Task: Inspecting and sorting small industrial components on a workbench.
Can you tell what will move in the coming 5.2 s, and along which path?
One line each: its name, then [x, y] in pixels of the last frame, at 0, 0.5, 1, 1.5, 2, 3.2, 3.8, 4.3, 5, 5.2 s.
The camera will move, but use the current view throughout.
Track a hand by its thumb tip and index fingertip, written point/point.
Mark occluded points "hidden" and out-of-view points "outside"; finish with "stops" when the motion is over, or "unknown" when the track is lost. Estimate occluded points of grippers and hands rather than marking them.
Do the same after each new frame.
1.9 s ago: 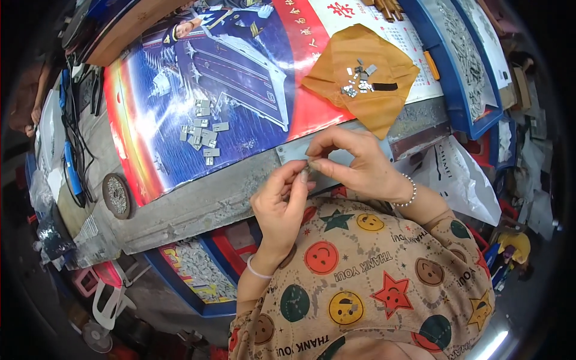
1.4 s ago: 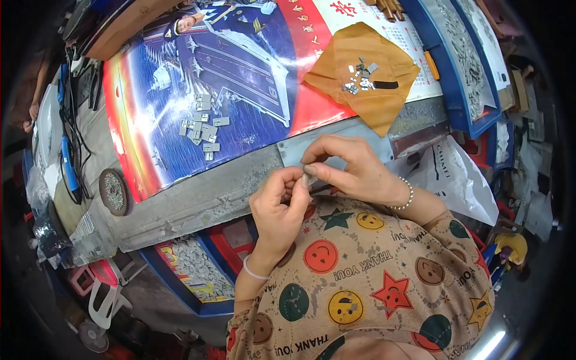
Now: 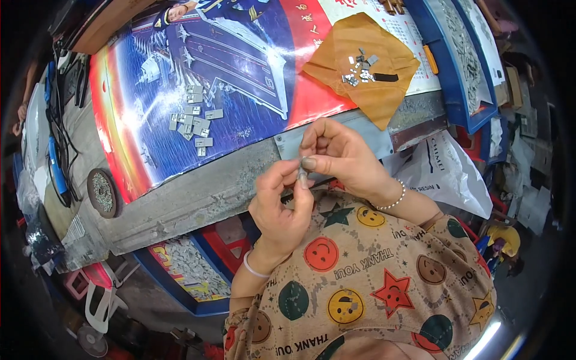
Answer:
small gray rectangular plate: [302, 171] [311, 174] [311, 178] [314, 181] [298, 173] [136, 71] [125, 55] [117, 45] hidden hidden
left hand: [300, 178]/[285, 160] [304, 184]/[289, 159] [305, 186]/[293, 159] [305, 189]/[294, 160] [293, 182]/[289, 164] [136, 79]/[133, 69] [121, 61]/[120, 56] [116, 49]/[115, 46] [150, 90]/[148, 82] [147, 51]/[142, 42]
right hand: [307, 161]/[309, 148] [321, 162]/[309, 157] [315, 169]/[310, 165] [326, 183]/[314, 168] [311, 176]/[302, 162] [320, 157]/[320, 146] [325, 167]/[325, 156] [325, 166]/[327, 159] [320, 157]/[321, 152] [320, 157]/[318, 152]

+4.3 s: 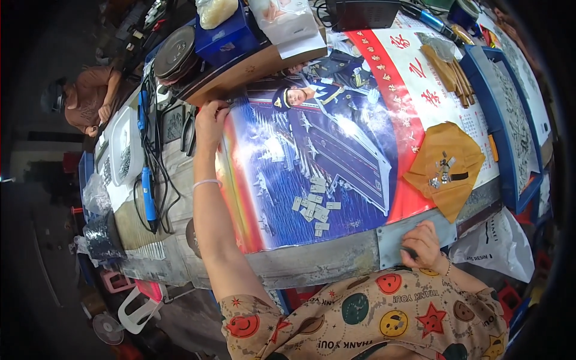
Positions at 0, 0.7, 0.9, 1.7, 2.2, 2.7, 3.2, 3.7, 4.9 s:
left hand: [226, 110]/[224, 106] [273, 169]/[272, 161] [265, 126]/[259, 116] [262, 103]/[247, 98] [256, 112]/[240, 108] [229, 119]/[222, 116] [227, 111]/[204, 106] [231, 107]/[208, 103] [287, 209]/[284, 200]

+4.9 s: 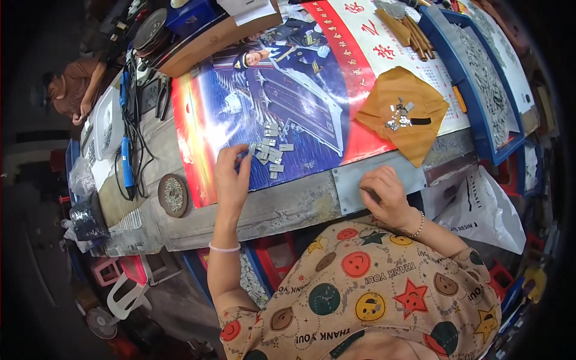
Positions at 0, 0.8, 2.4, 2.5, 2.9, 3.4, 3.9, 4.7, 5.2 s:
small gray rectangular plate: [252, 148] [245, 180] [380, 204] [379, 204] [374, 210] [370, 203] [366, 198] [358, 189] [358, 187]
left hand: [247, 157]/[244, 149] [242, 182]/[235, 183] [370, 196]/[374, 188] [369, 197]/[373, 188] [365, 199]/[368, 195] [361, 196]/[362, 192] [355, 197]/[355, 187] [348, 194]/[344, 183] [347, 193]/[346, 185]
right hand: [366, 191]/[366, 187] [406, 157]/[406, 148] [389, 191]/[392, 186] [389, 193]/[391, 188] [386, 207]/[384, 200] [376, 196]/[374, 190] [376, 183]/[376, 186] [369, 189]/[372, 188] [373, 176]/[370, 178]

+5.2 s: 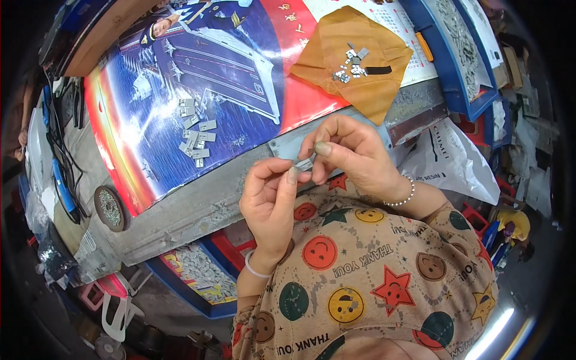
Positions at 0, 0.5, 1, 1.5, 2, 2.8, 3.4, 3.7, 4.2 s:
small gray rectangular plate: [304, 165] [309, 178] [306, 170] [297, 173] [295, 170] [293, 169] [292, 178] stops
left hand: [291, 173]/[287, 163] [300, 176]/[298, 154] [297, 178]/[289, 157] [289, 178]/[265, 157] [288, 175]/[268, 157] [289, 175]/[277, 165] [287, 182]/[265, 163] stops
right hand: [322, 148]/[318, 150] [327, 171]/[326, 166] [324, 173]/[325, 167] [316, 179]/[319, 173] [312, 176]/[316, 169] [305, 173]/[307, 165] [296, 171]/[292, 164] [303, 168]/[295, 168] [302, 179]/[303, 170]

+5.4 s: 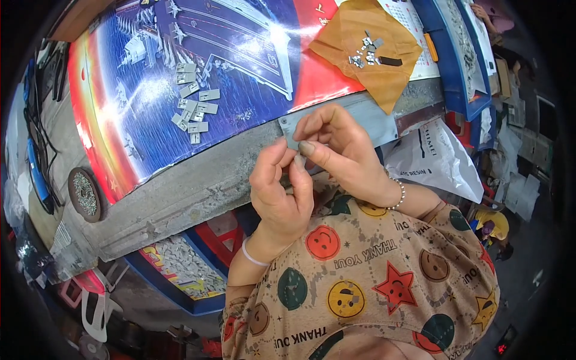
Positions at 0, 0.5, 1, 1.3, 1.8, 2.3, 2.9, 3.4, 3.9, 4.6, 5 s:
small gray rectangular plate: [301, 158] [303, 157] [304, 157] [308, 163] [301, 152] [126, 46] [117, 43] [103, 38] [96, 36] hidden hidden
small gray rectangular plate: hidden hidden hidden hidden hidden hidden hidden hidden hidden [186, 73] [245, 111]
left hand: [297, 161]/[273, 143] [293, 160]/[270, 136] [296, 162]/[282, 136] [295, 162]/[274, 131] [293, 165]/[291, 139] [128, 52]/[124, 43] [118, 49]/[115, 40] [100, 45]/[98, 39] [95, 41]/[92, 37] [186, 76]/[180, 68] [232, 121]/[231, 113]
right hand: [305, 146]/[308, 135] [313, 143]/[302, 131] [311, 151]/[303, 143] [320, 165]/[310, 149] [316, 156]/[309, 140] [326, 117]/[326, 93] [333, 130]/[336, 115] [334, 128]/[337, 114] [335, 126]/[337, 115] [333, 120]/[334, 111] [329, 142]/[323, 134]

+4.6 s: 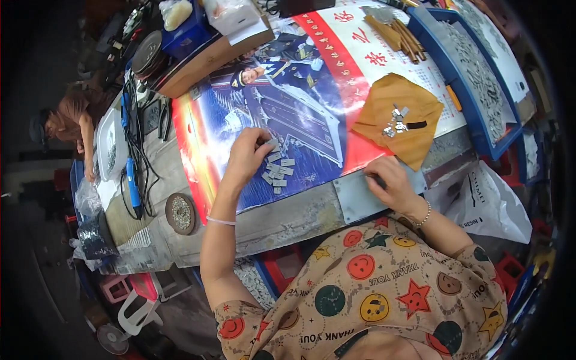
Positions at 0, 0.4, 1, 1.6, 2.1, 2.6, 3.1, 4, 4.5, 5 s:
small gray rectangular plate: [272, 143] [309, 174] [346, 208] [347, 202] [361, 206] [358, 214] [357, 209] [367, 198] [357, 204] [359, 210]
left hand: [271, 146]/[267, 139] [301, 180]/[301, 175] [339, 219]/[343, 212] [341, 204]/[344, 200] [354, 206]/[356, 198] [351, 214]/[353, 208] [351, 209]/[353, 202] [360, 197]/[362, 190] [351, 202]/[353, 198] [354, 208]/[354, 206]
right hand: [372, 179]/[372, 173] [363, 194]/[359, 189] [353, 209]/[353, 218] [350, 214]/[345, 211] [372, 205]/[370, 198] [391, 127]/[387, 126] [394, 128]/[390, 126] [373, 180]/[371, 171] [364, 194]/[363, 186] [363, 200]/[363, 198]

